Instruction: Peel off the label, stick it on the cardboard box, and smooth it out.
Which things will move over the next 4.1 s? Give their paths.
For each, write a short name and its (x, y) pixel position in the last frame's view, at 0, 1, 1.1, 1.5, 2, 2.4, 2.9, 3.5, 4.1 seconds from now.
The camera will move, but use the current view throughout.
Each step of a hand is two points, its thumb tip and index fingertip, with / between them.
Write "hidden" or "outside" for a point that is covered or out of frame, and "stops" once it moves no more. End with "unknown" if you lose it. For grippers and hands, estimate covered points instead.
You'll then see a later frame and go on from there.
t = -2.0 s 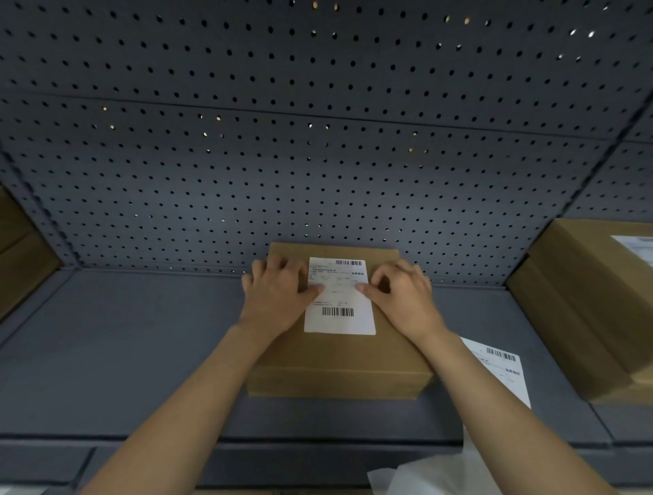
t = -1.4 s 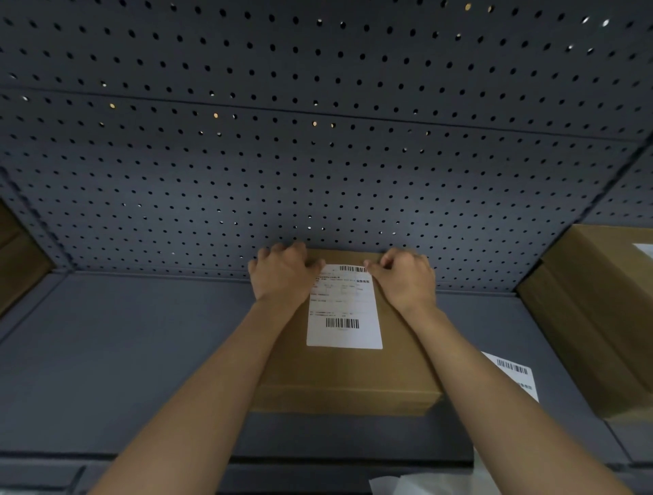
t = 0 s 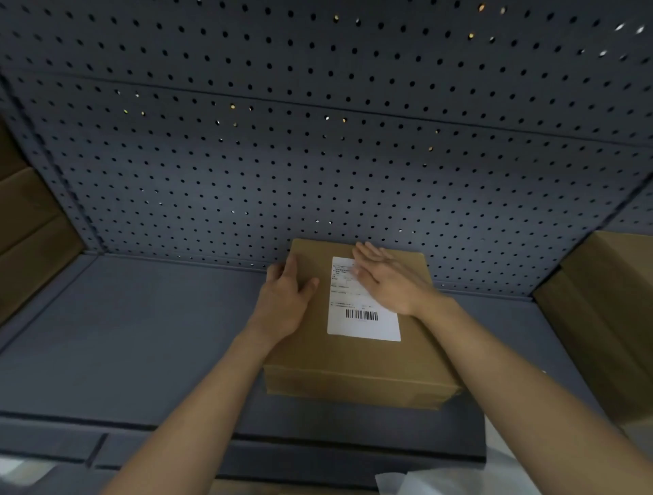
left hand: (316, 277)/(294, 250) (308, 275)/(293, 248) (309, 275)/(292, 248) (309, 276)/(292, 248) (308, 276)/(292, 248) (308, 277)/(294, 246) (308, 277)/(292, 248) (308, 278)/(290, 252) (292, 302)/(267, 282)
right hand: (355, 267)/(355, 244) (361, 282)/(351, 261) (359, 287)/(351, 261) (333, 309)/(332, 274) (326, 290)/(329, 258) (325, 300)/(322, 270) (330, 289)/(329, 260) (322, 364)/(311, 317) (442, 314)/(454, 285)

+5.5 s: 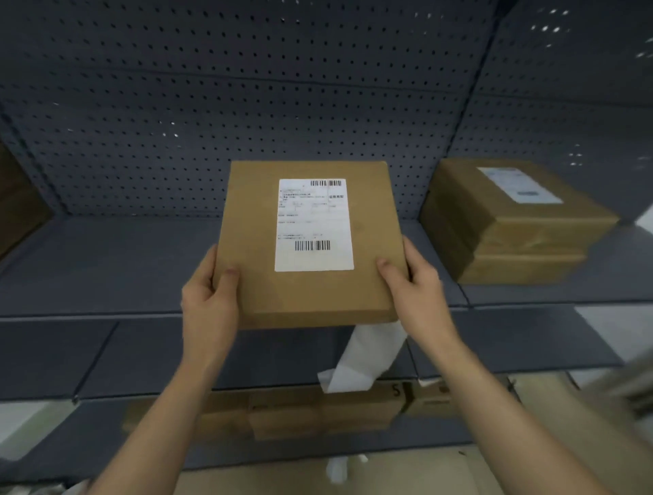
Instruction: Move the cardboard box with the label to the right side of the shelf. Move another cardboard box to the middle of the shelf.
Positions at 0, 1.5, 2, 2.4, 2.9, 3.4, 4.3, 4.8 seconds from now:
cardboard box with shipping label and torn sticker marks: (311, 245) (580, 167) (536, 168) (520, 176) (528, 176) (539, 173) stops
left hand: (230, 262)/(247, 242) (547, 164)/(565, 146) (540, 148)/(538, 148) (529, 147)/(515, 154) (529, 142)/(502, 133) (484, 229)/(470, 219) outside outside
right hand: (382, 254)/(385, 226) outside (633, 149)/(623, 145) (614, 153)/(596, 151) outside/(635, 129) (569, 209)/(547, 205) outside outside

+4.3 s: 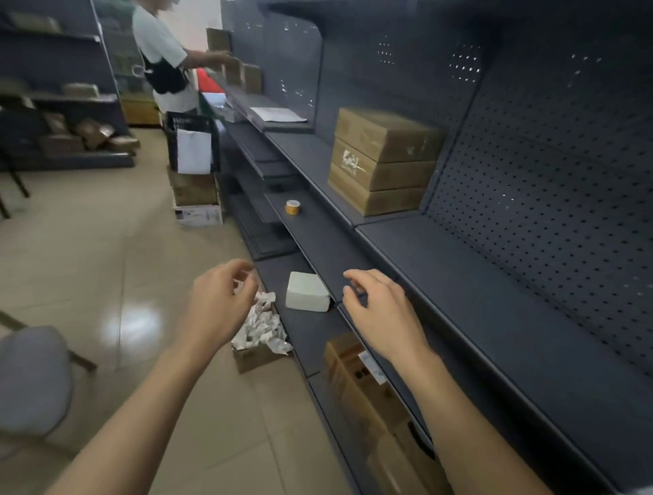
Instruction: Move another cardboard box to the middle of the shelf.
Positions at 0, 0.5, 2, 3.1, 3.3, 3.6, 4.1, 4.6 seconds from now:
cardboard box with clear tape: (388, 135) (388, 135) (379, 135) (445, 200) (475, 251) (507, 283) (546, 289) (569, 322)
left hand: (251, 274)/(255, 269) (238, 175)/(240, 176) (343, 112)/(344, 110) (400, 167)/(405, 171) (425, 211)/(427, 216) (455, 239)/(459, 242) (491, 257)/(502, 258) (510, 289)/(521, 290)
right hand: (350, 284)/(345, 271) (311, 186)/(310, 181) (377, 121)/(404, 136) (444, 210)/(463, 219) (484, 269)/(516, 291) (528, 311)/(557, 332) (587, 326)/(600, 334) (620, 375)/(637, 380)

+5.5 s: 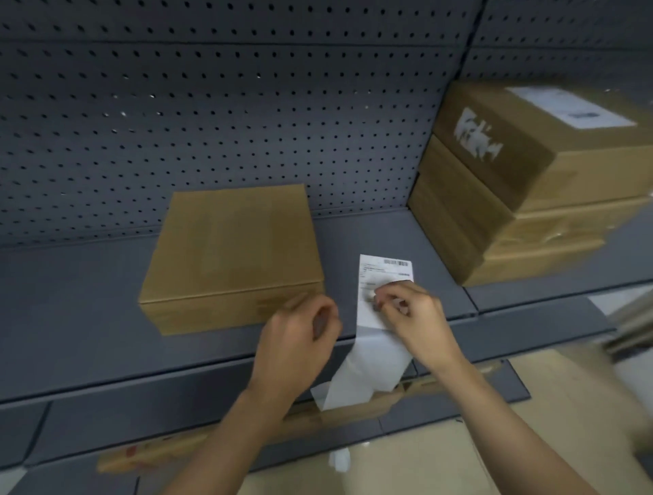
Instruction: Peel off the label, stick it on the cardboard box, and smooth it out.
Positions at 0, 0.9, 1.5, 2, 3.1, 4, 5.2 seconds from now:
white shipping label: (385, 290) (390, 288) (390, 280) (391, 276) (412, 196) (427, 149) (260, 221)
white label backing strip: (369, 359) (373, 360) (380, 356) (379, 353) (382, 314) (380, 330) (365, 326)
left hand: (331, 315)/(332, 317) (373, 313)/(369, 318) (380, 309)/(386, 307) (376, 298)/(379, 301) (352, 313)/(359, 321) (354, 314)/(362, 322) (235, 210)/(255, 222)
right hand: (381, 301)/(375, 297) (394, 326)/(390, 312) (394, 310)/(388, 301) (413, 284)/(406, 287) (463, 145)/(451, 164) (510, 101)/(494, 106) (279, 220)/(282, 223)

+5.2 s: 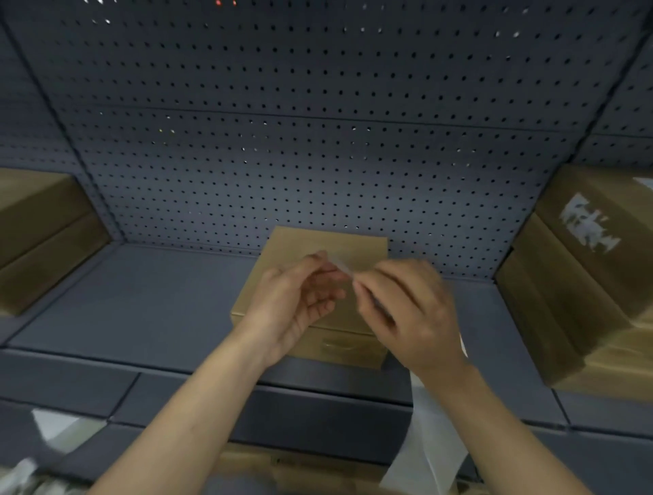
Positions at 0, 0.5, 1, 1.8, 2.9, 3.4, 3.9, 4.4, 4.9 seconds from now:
white shipping label: (342, 267) (310, 250) (301, 254) (313, 259) (317, 263) (315, 273) stops
left hand: (325, 255)/(339, 269) (285, 250)/(295, 252) (278, 251)/(287, 251) (294, 273)/(296, 259) (295, 292)/(300, 262) (294, 284)/(286, 253) (303, 267)/(290, 246) (298, 243)/(286, 231) (277, 256)/(278, 251)
right hand: (362, 273)/(362, 276) (286, 292)/(298, 285) (341, 260)/(339, 264) (340, 267)/(341, 271) (335, 294)/(345, 280) (337, 287)/(358, 258) (336, 272)/(353, 271) (351, 241)/(365, 247) (319, 272)/(325, 247)

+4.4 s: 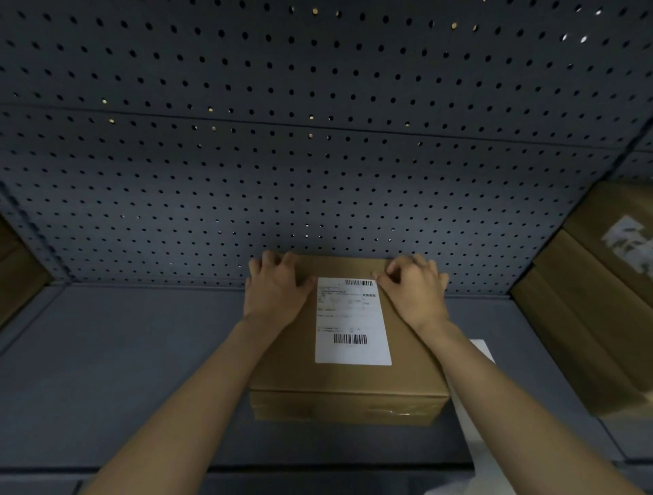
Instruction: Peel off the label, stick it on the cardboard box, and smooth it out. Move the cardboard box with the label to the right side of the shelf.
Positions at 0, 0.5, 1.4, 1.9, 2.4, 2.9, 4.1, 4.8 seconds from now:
cardboard box with clear tape: (348, 342) (348, 342) (348, 342) (348, 342) (348, 342) (348, 342) (348, 342) (351, 360)
white shipping label: (351, 320) (351, 320) (351, 320) (351, 320) (351, 320) (351, 320) (351, 320) (361, 349)
left hand: (313, 278)/(294, 261) (293, 299)/(290, 290) (289, 299)/(290, 290) (287, 298)/(289, 286) (290, 299)/(290, 289) (290, 298)/(290, 287) (273, 319)/(252, 300) (260, 403)/(269, 368)
right hand: (374, 271)/(388, 276) (346, 314)/(345, 280) (307, 353)/(301, 312) (319, 294)/(321, 264) (306, 354)/(299, 312) (329, 294)/(331, 265) (432, 339)/(435, 315) (454, 383)/(437, 350)

